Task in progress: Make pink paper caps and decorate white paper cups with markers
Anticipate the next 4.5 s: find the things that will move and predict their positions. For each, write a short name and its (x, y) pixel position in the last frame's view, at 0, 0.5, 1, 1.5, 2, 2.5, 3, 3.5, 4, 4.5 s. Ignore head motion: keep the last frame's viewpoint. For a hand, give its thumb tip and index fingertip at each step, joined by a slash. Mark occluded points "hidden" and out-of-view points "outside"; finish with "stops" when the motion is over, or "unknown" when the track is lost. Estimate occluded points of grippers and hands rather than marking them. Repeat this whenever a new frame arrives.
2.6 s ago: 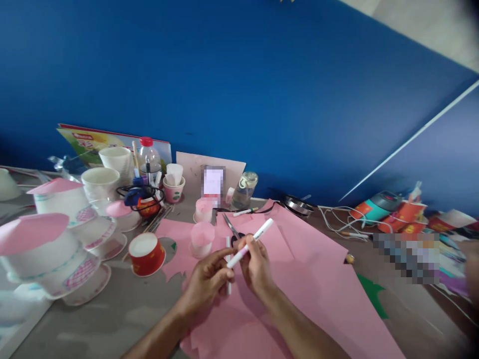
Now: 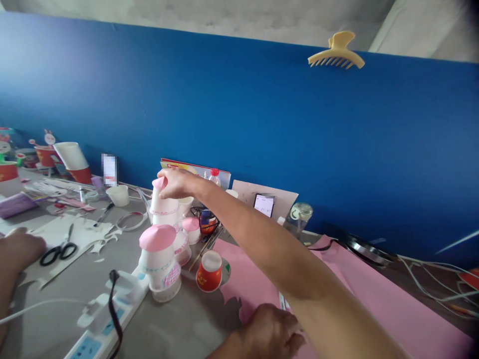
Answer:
white paper cup with pink cap: (257, 235) (257, 235) (257, 235) (257, 235) (257, 235) (257, 235) (257, 235) (250, 233) (226, 198) (208, 193)
right hand: (162, 195)/(157, 180) (166, 199)/(162, 190) (159, 183)/(170, 167) (316, 260)/(312, 254) (322, 280)/(316, 268) (316, 283)/(311, 269) (298, 252)/(297, 239) (251, 235)/(250, 215) (230, 196)/(235, 172) (213, 189)/(218, 166)

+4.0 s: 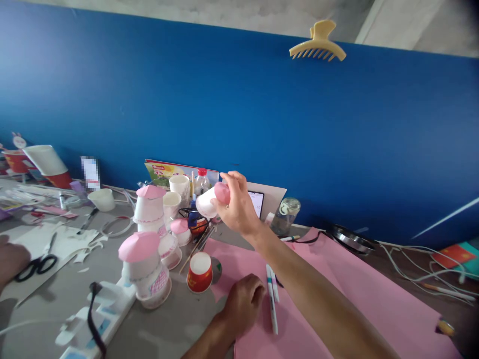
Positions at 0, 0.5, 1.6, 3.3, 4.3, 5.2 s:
white marker with pink tip: (273, 313) (273, 313) (273, 313) hidden (285, 309) (275, 273)
white marker with teal band: (275, 285) (275, 285) (275, 285) (275, 285) (275, 282) (264, 269)
white paper cup with pink cap: (212, 200) (193, 196) (257, 240) (144, 233) stops
left hand: (259, 290)/(264, 300) (259, 289)/(267, 296) (279, 308)/(282, 322) (280, 315)/(281, 306) (252, 276)/(253, 281) (253, 281)/(254, 288)
right hand: (214, 199)/(218, 174) (196, 193)/(200, 169) (266, 239)/(270, 221) (143, 240)/(153, 200) (270, 290)/(272, 270) (280, 286)/(273, 271)

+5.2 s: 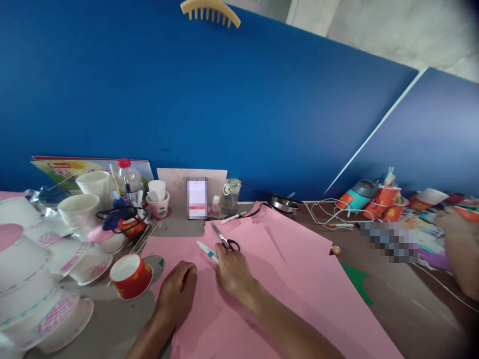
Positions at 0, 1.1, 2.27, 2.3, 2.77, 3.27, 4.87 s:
white marker with pink tip: (210, 253) (176, 224) stops
white marker with teal band: (209, 252) (178, 222) stops
black-handled scissors: (225, 240) (225, 239) (207, 229) (204, 228) (183, 228) stops
pink paper sheet with cutouts: (201, 271) (201, 271) (201, 271) (201, 271) (201, 271) (201, 271) (198, 281)
left hand: (194, 268)/(196, 273) (192, 267)/(194, 271) (194, 269)/(197, 275) (194, 269)/(197, 275) (193, 269)/(197, 277) (183, 259)/(185, 262) (192, 263)/(192, 258)
right hand: (222, 263)/(217, 251) (221, 268)/(216, 260) (213, 233)/(209, 229) (208, 231)/(204, 228) (190, 234)/(187, 230) (210, 298)/(205, 268) (158, 269)/(161, 242)

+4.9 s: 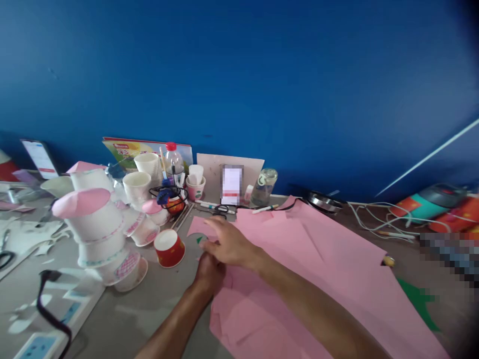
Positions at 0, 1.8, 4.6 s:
right hand: (200, 244)/(201, 221) (287, 242)/(285, 224) (278, 237)/(274, 227)

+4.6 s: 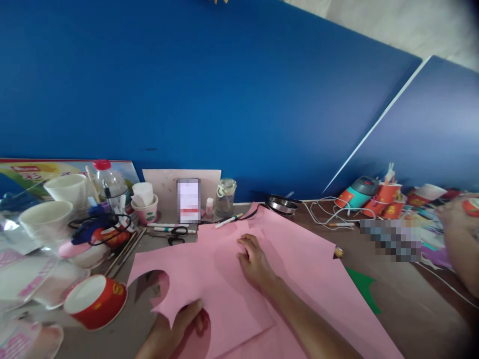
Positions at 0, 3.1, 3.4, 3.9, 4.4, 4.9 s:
black-handled scissors: (172, 236) (219, 268) (240, 255) (232, 260) (228, 269) (235, 260)
right hand: (242, 253)/(237, 242) (227, 269)/(218, 268) (243, 265)/(234, 255) (239, 269)/(228, 253) (236, 277)/(224, 264) (242, 266)/(234, 250)

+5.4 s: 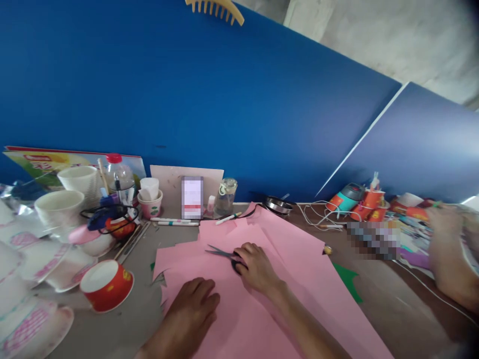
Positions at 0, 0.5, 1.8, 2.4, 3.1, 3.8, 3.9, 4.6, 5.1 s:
red paper cup: (106, 285) (106, 285) (106, 285) (106, 285) (106, 285) (105, 284) (100, 283) (228, 271) (198, 274)
left hand: (208, 312)/(220, 302) (214, 327)/(220, 306) (217, 333)/(218, 304) (218, 348)/(221, 300) (222, 351)/(223, 300) (213, 341)/(215, 320) (211, 337)/(218, 322) (198, 278)/(202, 269) (174, 260)/(173, 256)
right hand: (239, 263)/(233, 257) (225, 246)/(221, 240) (190, 272)/(190, 266) (193, 269)/(191, 266) (200, 266)/(193, 266) (99, 315)/(113, 253) (89, 312)/(102, 258) (237, 282)/(232, 249) (208, 285)/(199, 251)

